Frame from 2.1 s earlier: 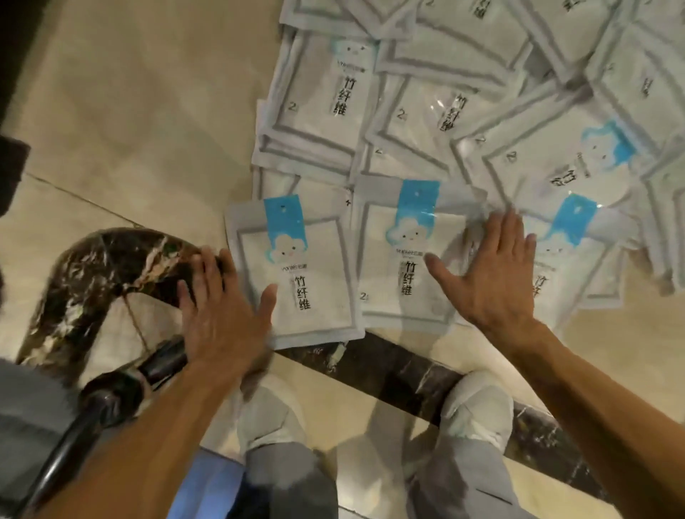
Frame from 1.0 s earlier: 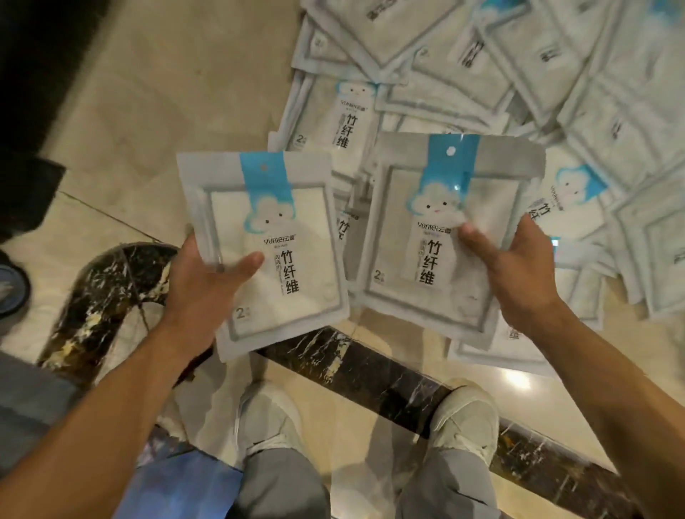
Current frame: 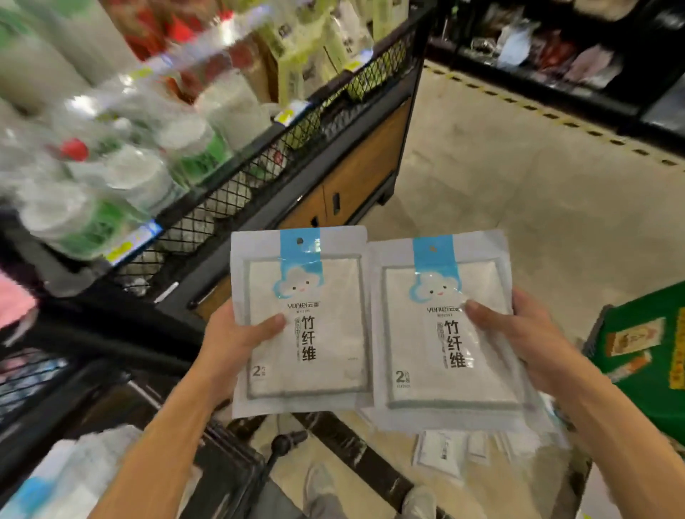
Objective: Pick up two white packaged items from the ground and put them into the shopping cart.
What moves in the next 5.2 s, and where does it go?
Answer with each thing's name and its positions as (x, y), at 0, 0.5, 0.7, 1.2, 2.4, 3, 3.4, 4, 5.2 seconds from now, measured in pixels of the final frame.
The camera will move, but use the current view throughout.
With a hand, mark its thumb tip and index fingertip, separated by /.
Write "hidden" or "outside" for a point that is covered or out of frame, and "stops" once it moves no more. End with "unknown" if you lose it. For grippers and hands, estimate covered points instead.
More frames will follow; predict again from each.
white cloth packet with blue tab: (303, 321) outside hidden hidden outside outside outside outside outside
white cloth packet with blue tab: (447, 332) (241, 360) (122, 509) outside outside outside outside outside outside
left hand: (284, 324)/(277, 299) outside unknown
right hand: (459, 305)/(462, 296) (270, 286)/(281, 239) (152, 390)/(165, 331) outside outside outside/(54, 507) outside/(70, 478) outside outside

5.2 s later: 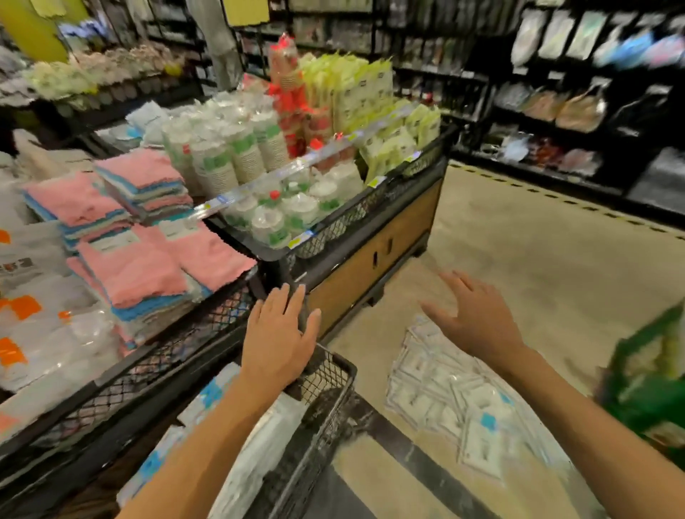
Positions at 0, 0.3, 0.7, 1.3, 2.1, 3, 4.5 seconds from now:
white cloth packet with blue tab: hidden (488, 402) (488, 402) (488, 402) (488, 402) (481, 377) (413, 282)
white cloth packet with blue tab: (484, 442) (484, 442) (484, 442) (484, 442) (484, 442) (526, 419) (504, 249)
left hand: (317, 307)/(301, 282) (436, 300)/(420, 273) (527, 307)/(505, 290) (522, 333)/(510, 327) (483, 394)/(475, 378) (470, 374)/(473, 368) (411, 285)/(380, 288)
right hand: (421, 300)/(439, 274) (546, 306)/(566, 282) (648, 353)/(676, 345) (596, 388)/(622, 398) (494, 433)/(516, 446) (538, 412)/(542, 418) (503, 225)/(495, 223)

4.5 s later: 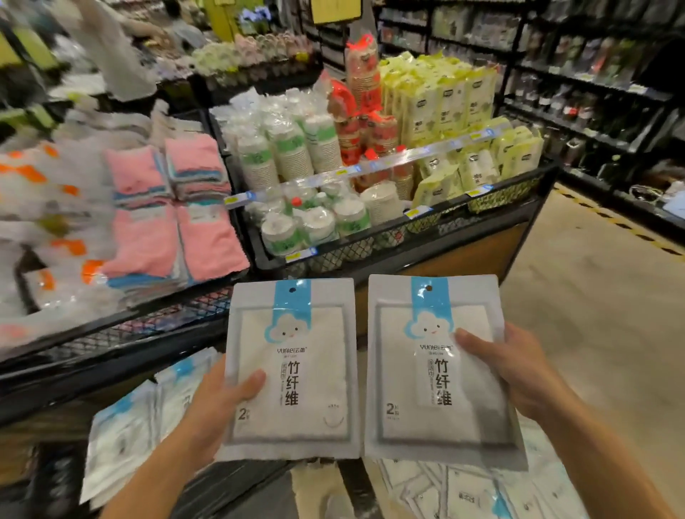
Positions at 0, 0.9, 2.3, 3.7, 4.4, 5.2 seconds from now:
white cloth packet with blue tab: (291, 369) outside (108, 441) (70, 449) stops
white cloth packet with blue tab: (439, 369) (176, 410) (201, 407) (202, 408) (202, 408) hidden
left hand: (277, 375)/(264, 358) outside (87, 444)/(82, 446) outside (82, 413)/(95, 381) (328, 412)/(334, 377)
right hand: (455, 335)/(455, 325) (155, 382)/(163, 371) (182, 382)/(194, 377) (128, 350)/(149, 323) (207, 399)/(256, 369) outside

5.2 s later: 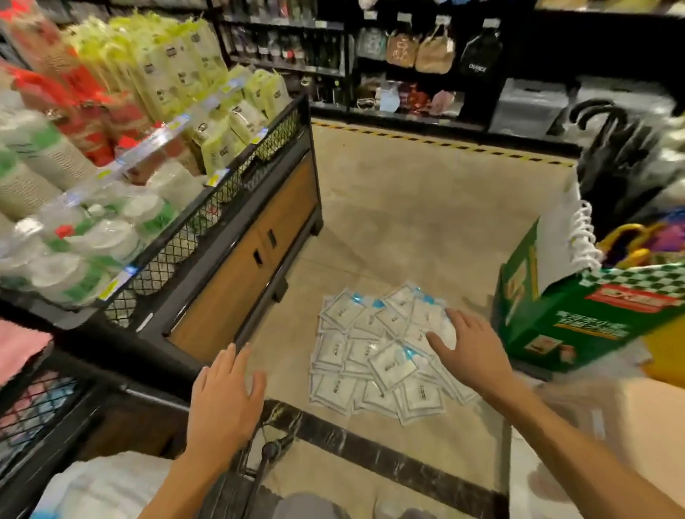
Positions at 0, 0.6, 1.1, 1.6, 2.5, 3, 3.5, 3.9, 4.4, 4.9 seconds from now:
white cloth packet with blue tab: (362, 353) (362, 353) (362, 353) (362, 353) (351, 361) (336, 317) (286, 251) (208, 239) (159, 381) outside
white cloth packet with blue tab: (393, 364) (393, 364) (393, 364) (393, 364) (393, 376) (393, 324) (354, 247) (305, 221) (266, 256) (114, 432)
left hand: (262, 366)/(247, 340) (327, 295)/(322, 283) (350, 324)/(343, 316) (361, 350)/(345, 338) (343, 367)/(343, 358) (332, 322)/(325, 318) (276, 262)/(271, 254) (205, 250)/(187, 253) (168, 398)/(125, 407) outside
right hand: (428, 331)/(448, 308) (427, 307)/(453, 305) (410, 337)/(432, 333) (393, 364)/(422, 374) (402, 380)/(406, 375) (402, 322)/(404, 319) (366, 241)/(367, 238) (318, 212)/(318, 203) (268, 235)/(259, 224) (115, 395)/(96, 380)

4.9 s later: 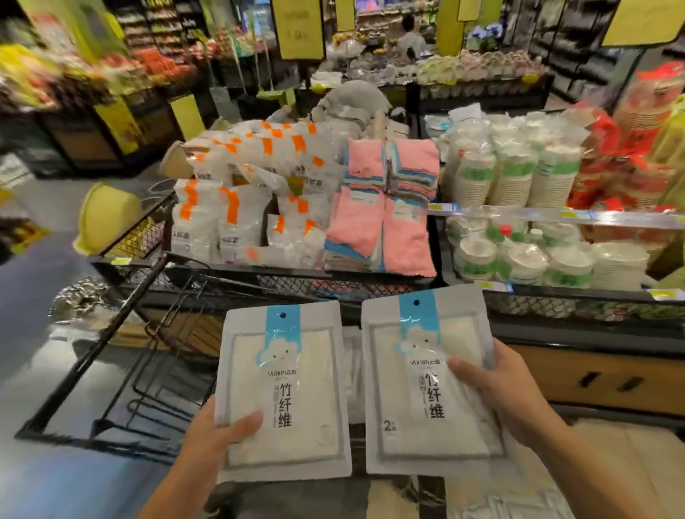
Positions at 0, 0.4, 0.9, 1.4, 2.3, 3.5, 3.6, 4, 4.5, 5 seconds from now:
white cloth packet with blue tab: (283, 393) (215, 380) (240, 352) (263, 359) (273, 366) (253, 349) (253, 349) (253, 349) (253, 349) hidden
white cloth packet with blue tab: (430, 382) (344, 363) (343, 327) (328, 346) (322, 361) (305, 348) (305, 348) (305, 348) hidden hidden
left hand: (275, 416)/(259, 390) (205, 406)/(198, 385) (227, 371)/(222, 363) (248, 364)/(247, 357) (261, 359)/(258, 348) (260, 294)/(257, 278) (269, 299)/(268, 280) (358, 340)/(367, 316) (532, 480)/(543, 441) outside
right hand: (450, 365)/(451, 344) (362, 347)/(364, 333) (355, 317)/(359, 310) (338, 337)/(341, 332) (329, 347)/(351, 335) (350, 301)/(374, 285) (361, 313)/(390, 297) (445, 395)/(495, 386) outside unknown

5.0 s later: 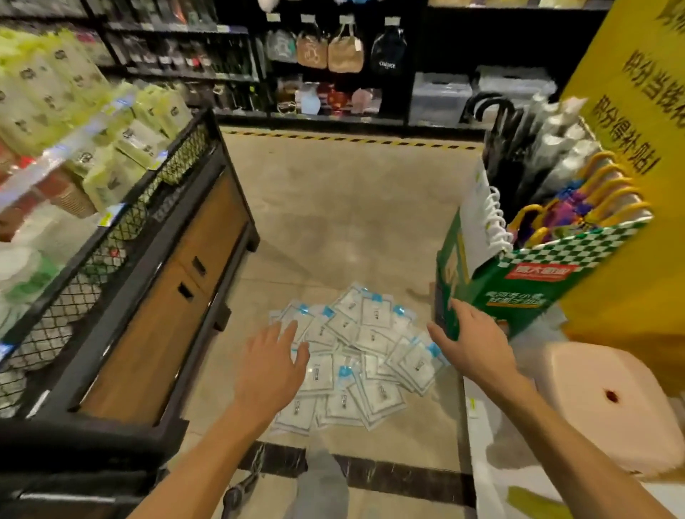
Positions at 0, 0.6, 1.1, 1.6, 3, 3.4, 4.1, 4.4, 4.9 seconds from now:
white cloth packet with blue tab: (398, 358) (398, 358) (398, 358) (398, 358) (350, 293) (277, 252) (159, 278) (89, 405) outside
white cloth packet with blue tab: (422, 364) (422, 364) (422, 364) (422, 364) (409, 302) (354, 244) (287, 209) (240, 262) outside
left hand: (305, 341)/(293, 327) (370, 284)/(366, 277) (395, 332)/(391, 323) (401, 351)/(395, 338) (338, 291)/(339, 283) (258, 251)/(258, 241) (119, 293)/(111, 278) (33, 447)/(15, 435) outside
right hand: (428, 321)/(451, 297) (455, 312)/(481, 310) (438, 353)/(455, 349) (427, 366)/(452, 373) (417, 301)/(416, 296) (364, 239)/(363, 234) (297, 193)/(290, 187) (240, 240)/(232, 231) outside

